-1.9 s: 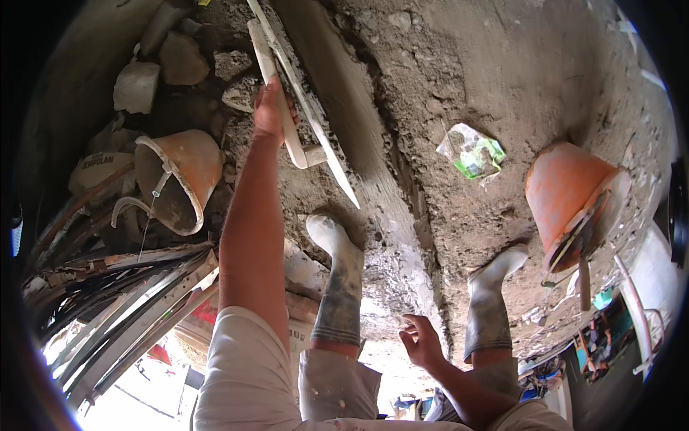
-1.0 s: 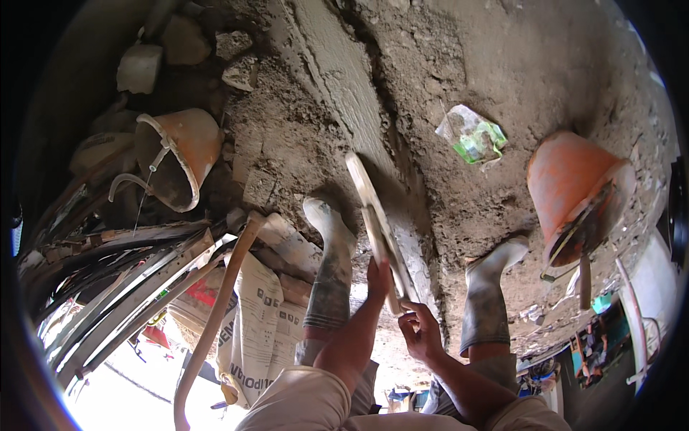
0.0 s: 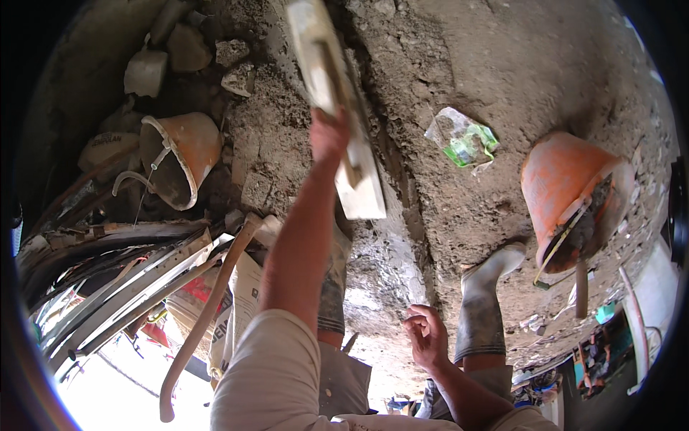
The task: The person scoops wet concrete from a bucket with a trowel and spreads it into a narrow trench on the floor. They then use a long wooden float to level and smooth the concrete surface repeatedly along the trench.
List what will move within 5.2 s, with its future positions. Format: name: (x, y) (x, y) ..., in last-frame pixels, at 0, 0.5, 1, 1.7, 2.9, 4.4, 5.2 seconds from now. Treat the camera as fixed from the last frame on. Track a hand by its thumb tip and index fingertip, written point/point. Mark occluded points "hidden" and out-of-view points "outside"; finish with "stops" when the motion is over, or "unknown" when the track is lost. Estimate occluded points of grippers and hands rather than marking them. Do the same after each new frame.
long wooden float: (337, 108) (344, 146) (330, 78) (297, 74) (352, 173) (460, 242) (472, 261)
left hand: (339, 105)/(325, 114) (359, 172)/(343, 175) (324, 55)/(306, 66) (300, 59)/(280, 73) (371, 203)/(350, 202) (448, 316)/(448, 303) (375, 212)/(371, 213)
right hand: (407, 325)/(411, 309) (403, 321)/(408, 305) (405, 319)/(409, 303) (401, 316)/(403, 298) (408, 328)/(407, 308) (442, 308)/(452, 295) (442, 307)/(451, 294)

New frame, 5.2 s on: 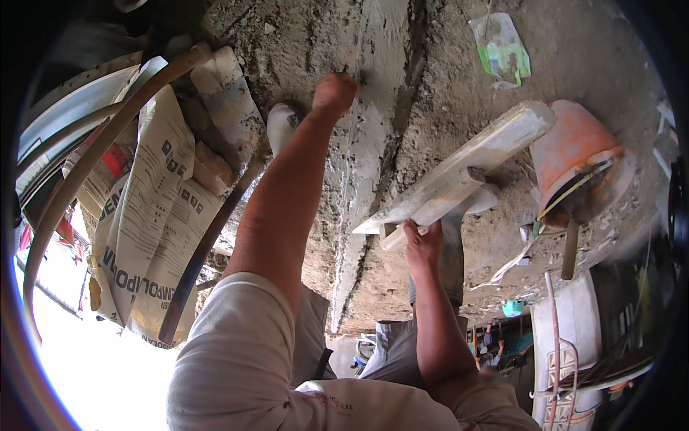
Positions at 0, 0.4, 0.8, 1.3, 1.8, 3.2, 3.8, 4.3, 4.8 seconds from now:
long wooden float: (458, 178) (456, 178) (449, 173) (447, 172) (449, 172) (444, 172) (434, 156) outside outside
left hand: (358, 85)/(350, 87) (343, 85)/(336, 88) (357, 72)/(353, 76) (357, 81)/(350, 83) (352, 83)/(347, 87) (350, 122)/(344, 119) (345, 141)/(334, 134) (411, 195)/(402, 182) (436, 224)/(434, 208)
right hand: (407, 221)/(419, 208) (406, 221)/(419, 206) (405, 222)/(421, 206) (405, 223)/(421, 207) (406, 225)/(422, 208) (405, 226)/(422, 208) (407, 219)/(423, 202) (437, 44)/(462, 49) outside

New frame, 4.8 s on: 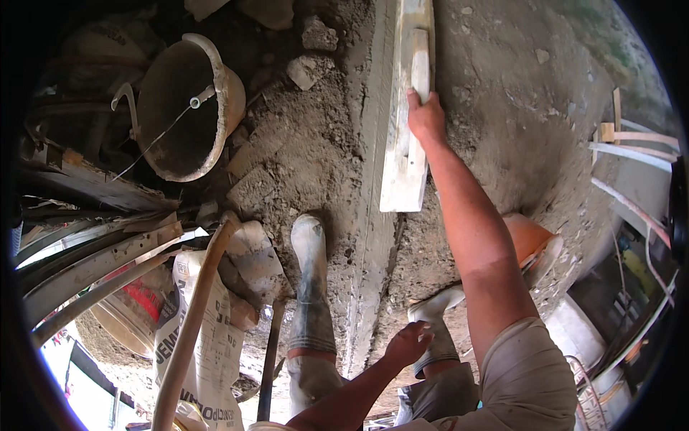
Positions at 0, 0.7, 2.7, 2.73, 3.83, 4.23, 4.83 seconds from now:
long wooden float: (410, 92) (400, 170) (396, 238) (396, 246) (426, 313) (408, 322) (398, 318)
left hand: (431, 334)/(427, 324) (435, 335)/(431, 323) (431, 378)/(428, 363) (429, 380)/(426, 365) (430, 361)/(420, 350) (413, 369)/(405, 357) (399, 368)/(390, 357)
right hand: (411, 88)/(427, 95) (396, 192)/(410, 191) (390, 265)/(401, 256) (389, 274)/(400, 266) (519, 299)/(525, 295) (507, 309)/(505, 306) (511, 303)/(512, 298)

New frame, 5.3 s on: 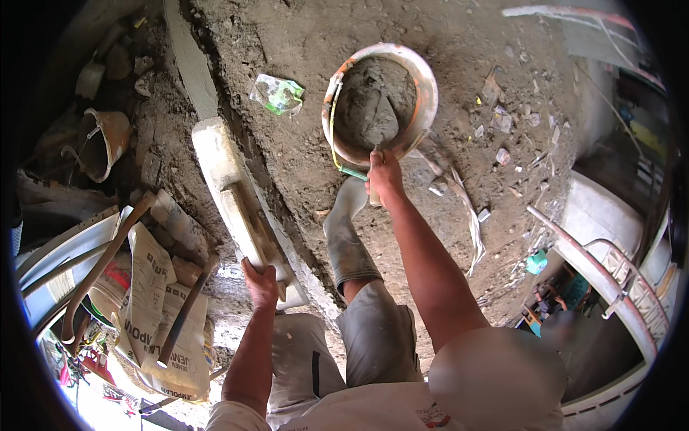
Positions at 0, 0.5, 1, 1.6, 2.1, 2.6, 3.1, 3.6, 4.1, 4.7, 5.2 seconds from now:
long wooden float: (244, 212) (243, 218) (222, 252) (235, 251) (248, 250) stops
metal trowel with wooden handle: (380, 134) (370, 129) (281, 204) (245, 192) (275, 166) (238, 181) (241, 167) (215, 185) (227, 175) (239, 141) (269, 185)
left hand: (269, 269)/(256, 258) (270, 270)/(259, 259) (255, 281)/(245, 274) (265, 285)/(255, 276) (277, 285)/(266, 275) stops
right hand: (373, 154)/(371, 160) (374, 152)/(365, 156) (310, 238)/(302, 232) (254, 229)/(259, 217) (288, 190)/(296, 182) (254, 182)/(262, 190) (252, 173)/(258, 179) (224, 182)/(227, 193) (239, 177)/(241, 184) (258, 145)/(265, 128) (293, 184)/(297, 174)

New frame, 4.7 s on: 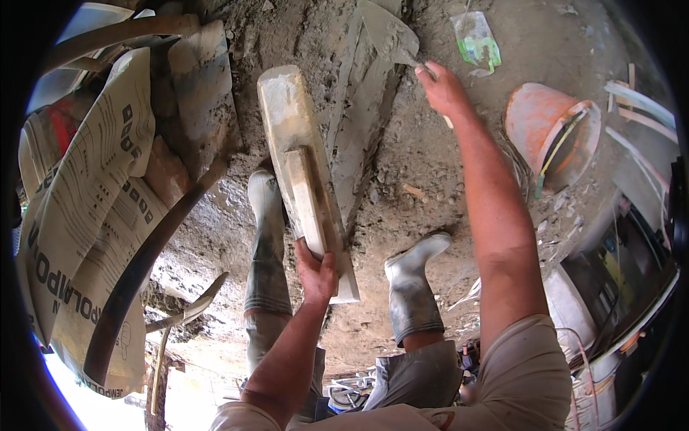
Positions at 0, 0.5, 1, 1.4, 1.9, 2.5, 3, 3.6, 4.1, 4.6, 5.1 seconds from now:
long wooden float: (305, 183) (303, 185) (305, 183) (303, 183) (307, 185) (305, 184) (305, 187) (307, 185) (308, 191) (305, 195) (318, 201)
metal trowel with wooden handle: (398, 45) (385, 121) (403, 50) (396, 141) (385, 115) (380, 105) (388, 115) (389, 111) (468, 114) (559, 170) (553, 164)
left hand: (329, 256)/(314, 235) (329, 258)/(314, 238) (331, 258)/(318, 237) (328, 258)/(314, 238) (330, 259)/(316, 237) (328, 260)/(315, 239) (328, 260)/(315, 239) (328, 258)/(317, 240) (329, 259)/(314, 238) (321, 255)/(295, 233) (325, 253)/(302, 234)
right hand: (420, 69)/(431, 59) (416, 140)/(421, 132) (426, 73)/(432, 66) (416, 168)/(421, 164) (403, 137)/(397, 148) (394, 135)/(403, 132) (404, 143)/(409, 139) (403, 147)/(411, 139) (455, 152)/(458, 150) (551, 208)/(563, 204) (550, 184)/(554, 180)

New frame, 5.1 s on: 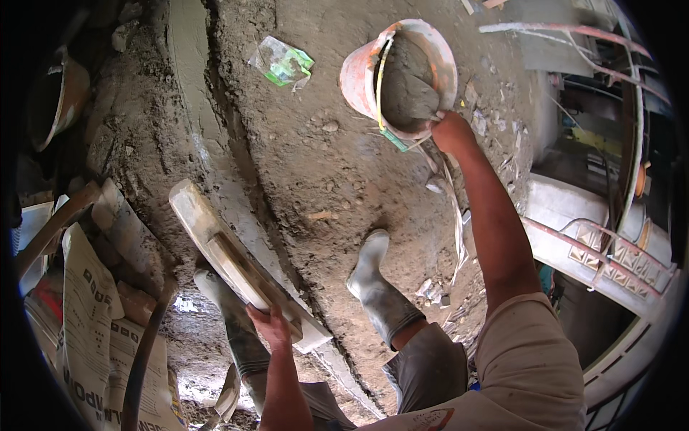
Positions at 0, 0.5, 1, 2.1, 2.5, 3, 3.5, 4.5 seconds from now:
long wooden float: (245, 268) (248, 268) (222, 279) (228, 275) (228, 273) (233, 273) stops
metal trowel with wooden handle: (422, 102) (415, 105) (341, 194) (256, 167) (276, 206) (250, 159) (304, 197) (296, 192)
right hand: (431, 122)/(436, 115) (422, 129)/(419, 134) (344, 248)/(347, 238) (287, 181)/(293, 175) (300, 208)/(301, 201) (272, 172)/(276, 168) (333, 226)/(336, 212) (331, 221)/(338, 209)

